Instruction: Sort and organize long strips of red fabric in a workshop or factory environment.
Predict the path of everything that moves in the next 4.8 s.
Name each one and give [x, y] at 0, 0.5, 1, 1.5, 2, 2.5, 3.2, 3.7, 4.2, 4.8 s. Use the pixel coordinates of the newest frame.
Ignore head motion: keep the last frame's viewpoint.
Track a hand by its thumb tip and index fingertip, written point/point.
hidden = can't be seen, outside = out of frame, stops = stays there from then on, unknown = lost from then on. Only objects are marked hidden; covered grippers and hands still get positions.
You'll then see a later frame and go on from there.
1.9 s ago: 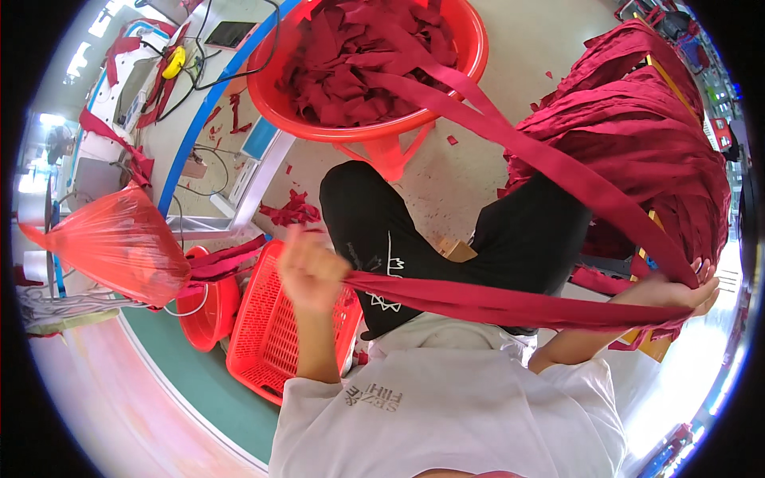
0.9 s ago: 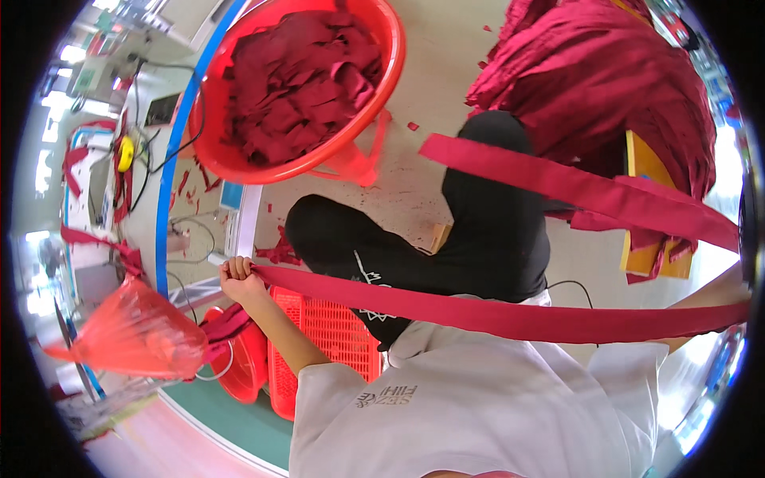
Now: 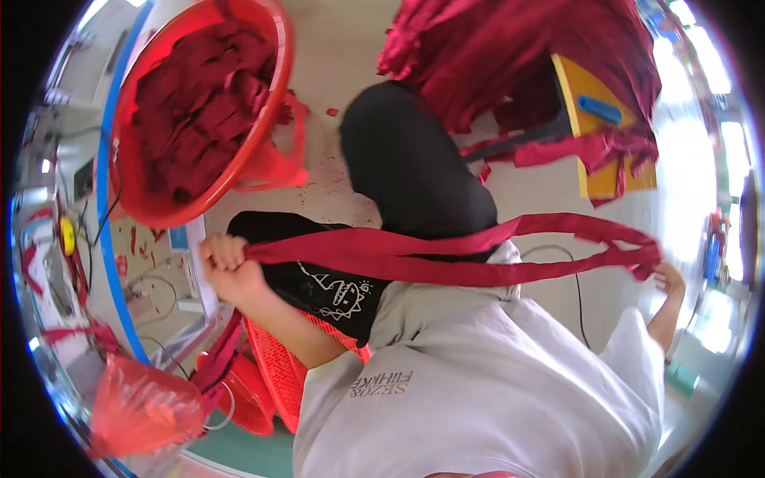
bundle of long red fabric strips: [442, 263] [412, 235] [406, 237] [402, 226] [398, 222] [398, 224] [395, 231] [401, 228] [376, 245] [389, 239]
long red fabric strip: hidden [251, 96] [251, 96] [221, 102] [253, 134] [273, 121] [275, 132] [280, 135] [322, 154] [502, 204]
left hand: [198, 244]/[208, 258] [269, 183]/[282, 192] [277, 192]/[293, 198] [276, 190]/[291, 194] [269, 188]/[288, 191] [266, 193]/[281, 180] [258, 200]/[271, 192] [258, 205]/[272, 190] [238, 235]/[252, 246] [245, 214]/[259, 227]
right hand: [661, 263]/[657, 264] outside [262, 129]/[251, 120] [230, 101]/[213, 101] [233, 107]/[240, 108] [282, 189]/[287, 187] [282, 204]/[271, 187] [280, 204]/[265, 183] [393, 205]/[367, 185] [593, 262]/[596, 267]

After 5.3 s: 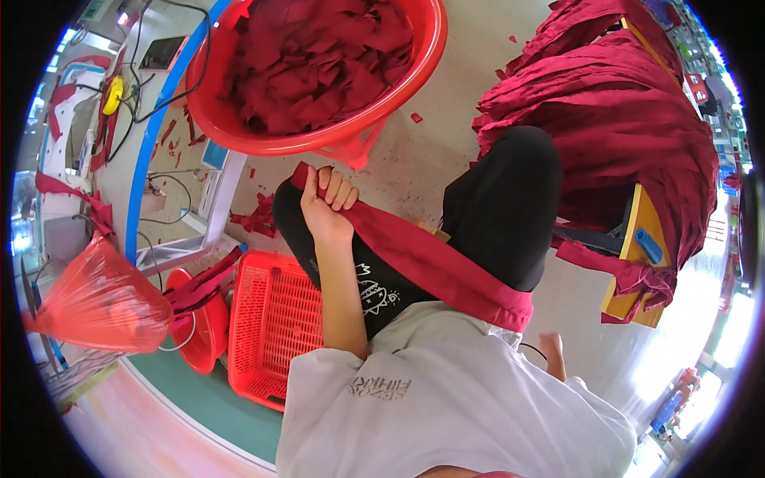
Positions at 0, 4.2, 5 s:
left hand: [310, 168]/[321, 187] [342, 158]/[356, 176] [330, 163]/[346, 181]
right hand: [540, 337]/[540, 342] outside [358, 44]/[347, 45]

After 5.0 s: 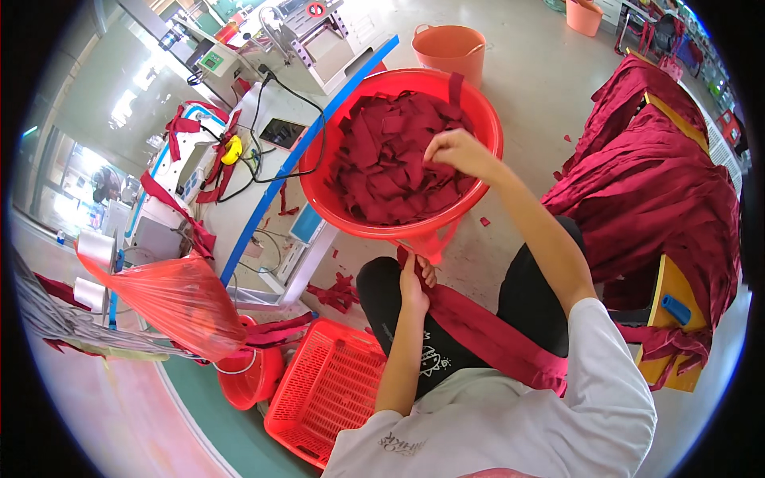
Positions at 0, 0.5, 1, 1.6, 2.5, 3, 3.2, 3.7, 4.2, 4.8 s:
bundle of long red fabric strips: [490, 337] [470, 333] [474, 337] [476, 329] [473, 326] [499, 336] [503, 336] [507, 334] [514, 338] [502, 335]
long red fabric strip: [428, 167] [479, 193] [533, 206] [465, 195] [452, 216] [467, 219] [467, 219] [470, 213] [475, 214] [466, 215]
left hand: [411, 250]/[422, 266] [410, 243]/[413, 257] [431, 229]/[436, 244] [441, 226]/[450, 238] [459, 227]/[470, 234] [437, 234]/[453, 235] [455, 237]/[465, 241] [476, 241]/[480, 258] [499, 261]/[490, 263] [452, 234]/[476, 248]
right hand: [439, 158]/[431, 158] [505, 203]/[501, 186] [557, 192]/[559, 191] [476, 222]/[468, 210] [454, 245]/[454, 245] [473, 260]/[472, 257] [480, 261]/[479, 261] [497, 239]/[492, 242] [512, 226]/[517, 237] [478, 254]/[472, 257]

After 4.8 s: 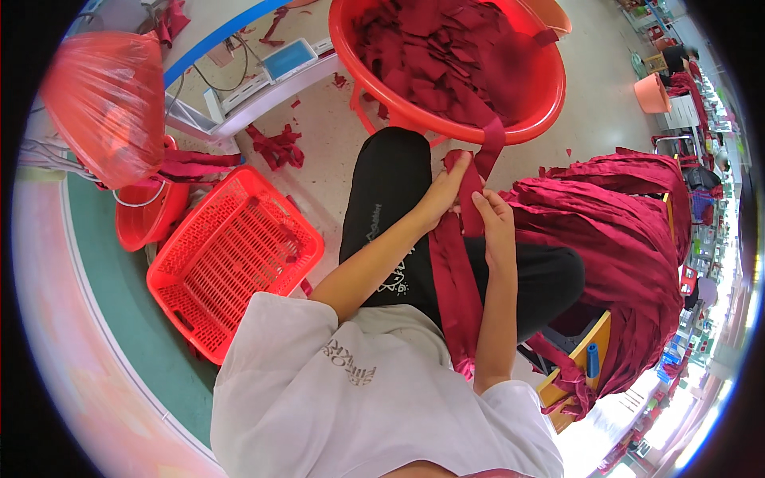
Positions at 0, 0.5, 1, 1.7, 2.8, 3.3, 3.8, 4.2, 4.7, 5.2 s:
bundle of long red fabric strips: [454, 287] [450, 284] [399, 252] [417, 289] [418, 277] [428, 288] [424, 283] [430, 264] [436, 273] [444, 282]
long red fabric strip: [489, 149] [485, 145] [452, 164] [474, 405] hidden hidden hidden hidden hidden hidden
left hand: [464, 156]/[475, 185] [474, 169]/[480, 187] [401, 135]/[412, 130] [430, 119]/[418, 125] [433, 124]/[417, 134] [444, 139]/[436, 154] [421, 138]/[416, 156] [428, 145]/[428, 163] unknown
right hand: [478, 194]/[468, 191] [470, 193]/[459, 197] [449, 239]/[461, 228] [468, 465]/[474, 466] [527, 451]/[512, 455] [565, 310]/[574, 305] [560, 251]/[567, 247] [615, 410]/[616, 400] unknown

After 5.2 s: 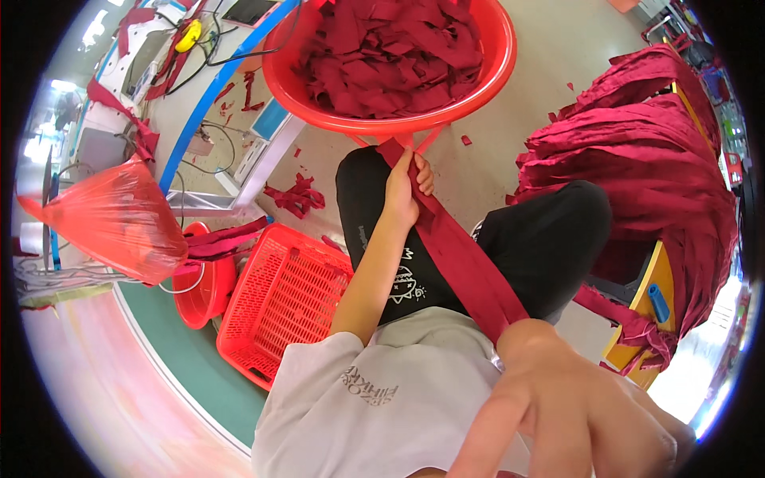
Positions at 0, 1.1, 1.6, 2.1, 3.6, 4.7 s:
bundle of long red fabric strips: [469, 269] [467, 267] [468, 266] [440, 222] [460, 270] [475, 273]
left hand: [409, 146]/[418, 165] [408, 143]/[416, 164] [413, 142]/[420, 162] [419, 141]/[426, 161] [433, 153]/[434, 174] [442, 152]/[441, 174]
right hand: outside [579, 367]/[550, 370] [560, 347]/[525, 357] [479, 279]/[446, 282] [454, 196]/[452, 187] [448, 70]/[441, 58]

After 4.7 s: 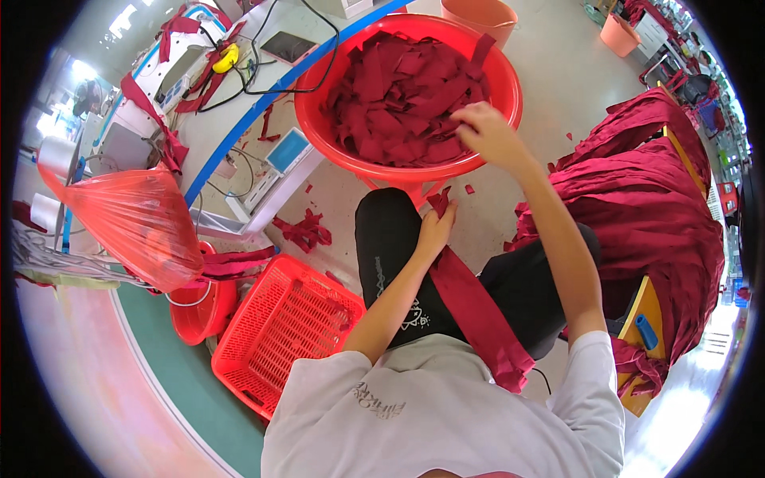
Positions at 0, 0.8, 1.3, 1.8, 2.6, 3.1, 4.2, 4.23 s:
long red fabric strip: hidden [474, 83] [537, 187] [506, 205] [440, 206] [445, 203] [449, 179] [449, 178]
left hand: [453, 202]/[450, 222] [439, 202]/[438, 222] [427, 196]/[435, 213] [425, 197]/[437, 215] [415, 197]/[435, 212] [437, 201]/[434, 220] [423, 199]/[449, 213] [420, 196]/[448, 210]
right hand: [466, 129]/[461, 117] [488, 71]/[481, 78] [661, 221]/[665, 192] [583, 213]/[595, 182] [460, 270]/[457, 264] [440, 269]/[443, 255] [451, 230]/[448, 220] [452, 233]/[449, 226]

